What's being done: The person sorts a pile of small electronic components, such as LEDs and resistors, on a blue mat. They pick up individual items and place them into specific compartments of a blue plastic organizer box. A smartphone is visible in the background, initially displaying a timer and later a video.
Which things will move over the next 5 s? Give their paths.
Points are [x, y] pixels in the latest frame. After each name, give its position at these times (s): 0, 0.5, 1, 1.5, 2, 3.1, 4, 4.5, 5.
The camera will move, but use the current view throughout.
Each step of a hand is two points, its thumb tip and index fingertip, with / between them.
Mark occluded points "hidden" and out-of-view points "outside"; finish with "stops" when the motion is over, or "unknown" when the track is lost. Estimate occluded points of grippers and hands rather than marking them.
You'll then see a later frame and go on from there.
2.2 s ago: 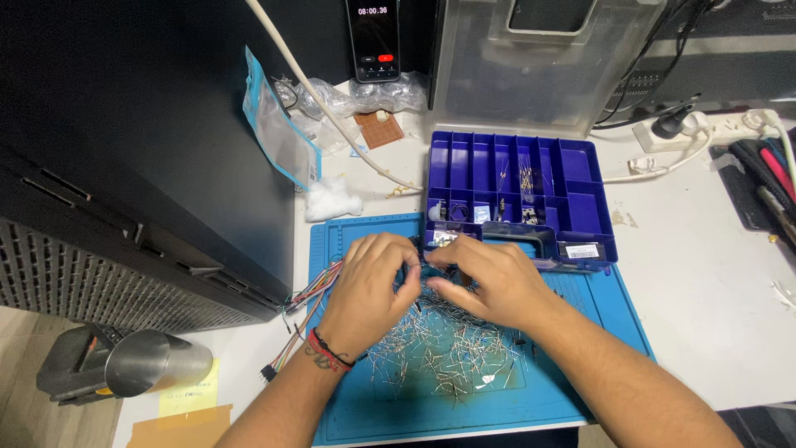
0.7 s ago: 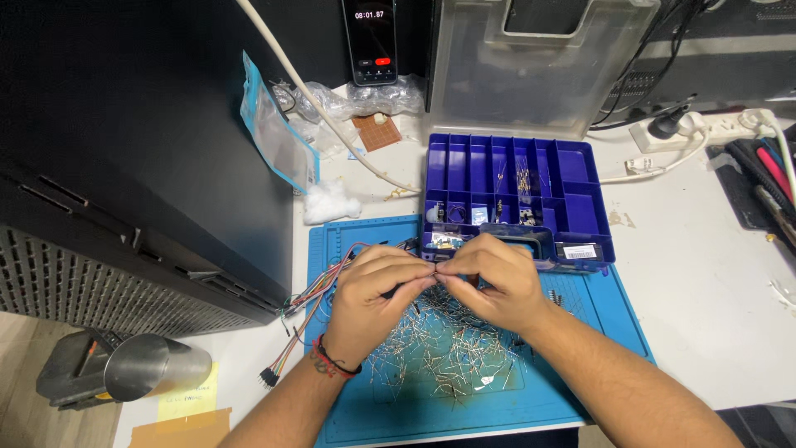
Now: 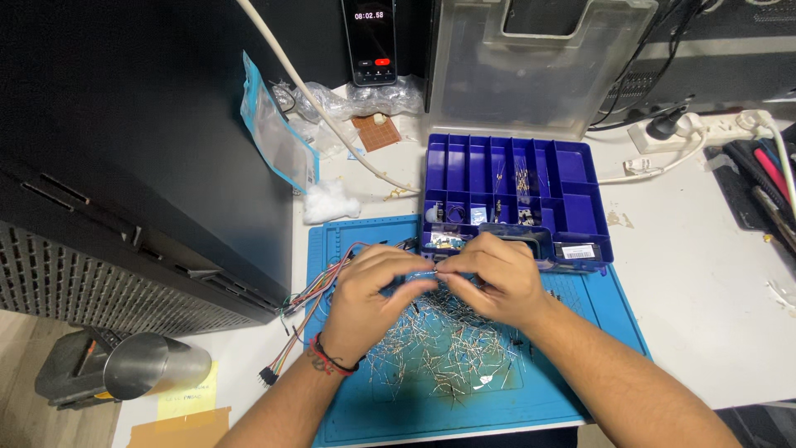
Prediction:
left hand: [430, 278]/[434, 265] [429, 275]/[435, 273] [427, 274]/[433, 274] [433, 279]/[426, 280] [432, 277]/[435, 277] [430, 276]/[439, 278] [429, 275]/[439, 273] [435, 279]/[443, 277] [435, 280]/[437, 269]
right hand: [441, 266]/[441, 269] [442, 271]/[441, 273] [440, 270]/[439, 272] [442, 272]/[441, 274] [440, 270]/[439, 272] [439, 275]/[438, 278] [439, 272]/[441, 275] [438, 281]/[446, 284] [442, 272]/[443, 273]

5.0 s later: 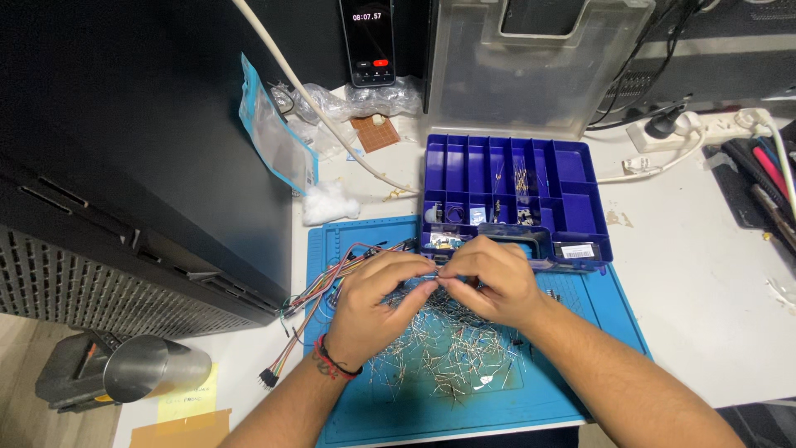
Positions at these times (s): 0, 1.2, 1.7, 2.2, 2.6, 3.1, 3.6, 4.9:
small resistor with wire leads: [437, 275] [440, 293] [437, 291] [439, 295] [439, 294] [438, 291] [438, 284] [434, 272]
left hand: [434, 280]/[436, 269] [436, 288]/[436, 299] [434, 285]/[435, 293] [435, 290]/[436, 294] [435, 291]/[435, 294] [434, 289]/[436, 289] [428, 281]/[434, 281] [424, 276]/[430, 274]
right hand: [440, 272]/[442, 273] [434, 292]/[447, 293] [436, 290]/[445, 292] [437, 294]/[444, 296] [437, 292]/[444, 294] [440, 288]/[444, 289] [440, 282]/[445, 282] [439, 267]/[437, 271]

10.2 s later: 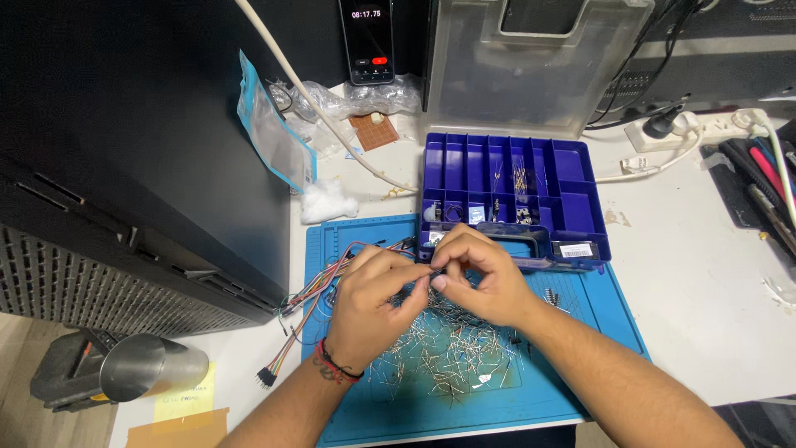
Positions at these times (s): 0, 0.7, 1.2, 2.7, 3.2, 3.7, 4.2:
small resistor with wire leads: hidden hidden hidden hidden [446, 294] [435, 265] [432, 269]
left hand: [423, 276]/[433, 269] [422, 271]/[428, 268] [419, 266]/[422, 259] [448, 334]/[440, 331] [443, 299]/[439, 299] [422, 265]/[431, 262] [426, 270]/[431, 260]
right hand: [434, 277]/[438, 269] [436, 266]/[437, 267] [439, 265]/[440, 265] [458, 241]/[476, 241] [461, 244]/[463, 239] [442, 266]/[438, 260] [439, 266]/[437, 267]

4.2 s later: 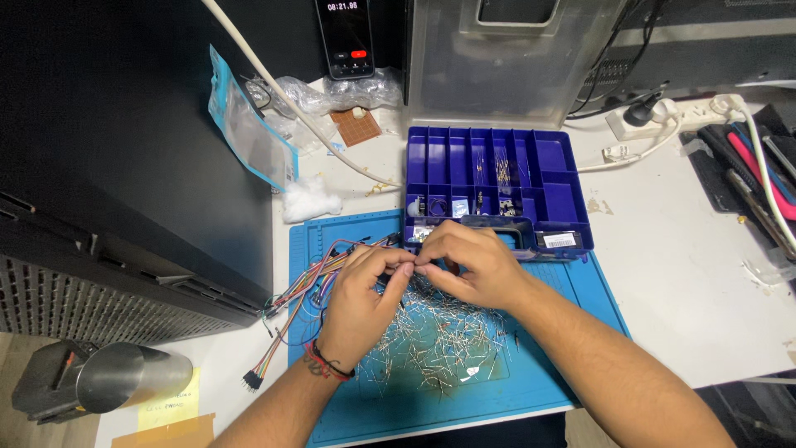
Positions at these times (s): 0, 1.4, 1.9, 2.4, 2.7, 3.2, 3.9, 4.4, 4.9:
left hand: [408, 265]/[413, 256] [411, 267]/[416, 266] [414, 269]/[422, 265] [416, 270]/[426, 266] [417, 269]/[426, 267] [414, 271]/[422, 270] [407, 264]/[410, 259] [408, 267]/[407, 253] [408, 269]/[416, 263]

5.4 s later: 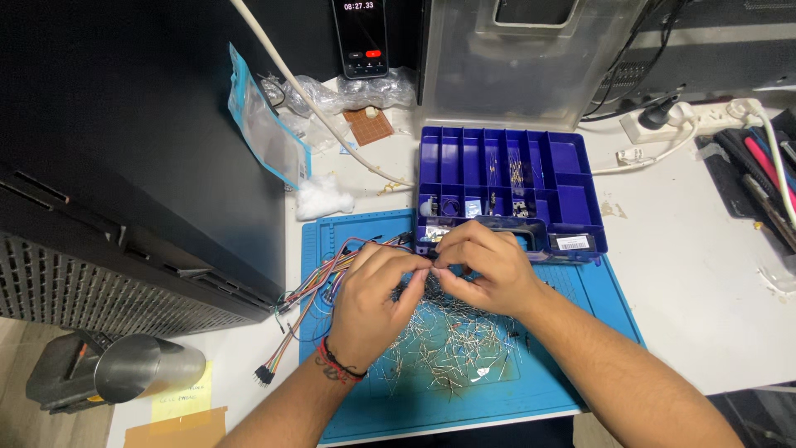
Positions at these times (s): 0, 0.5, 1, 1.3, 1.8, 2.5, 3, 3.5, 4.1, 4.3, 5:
small resistor with wire leads: [432, 266] [433, 265] [424, 268] [427, 271] [428, 271] [430, 270] [432, 266] [430, 258] [509, 180] [544, 165] hidden
left hand: [421, 268]/[431, 262] [432, 274]/[432, 261] [421, 270]/[420, 272] [421, 267]/[423, 265] [419, 265]/[423, 266] [418, 266]/[423, 268] [416, 265]/[423, 267] [408, 259]/[414, 257] [420, 264]/[415, 233] [425, 269]/[424, 251] [426, 274]/[426, 263]
right hand: [435, 263]/[439, 266] [433, 259]/[436, 264] [427, 267]/[425, 263] [428, 280]/[433, 264] [431, 269]/[430, 265] [434, 266]/[434, 266] [436, 268]/[441, 268] [446, 263]/[449, 252] [511, 180]/[517, 182] [548, 167]/[559, 171] [559, 158]/[592, 162]

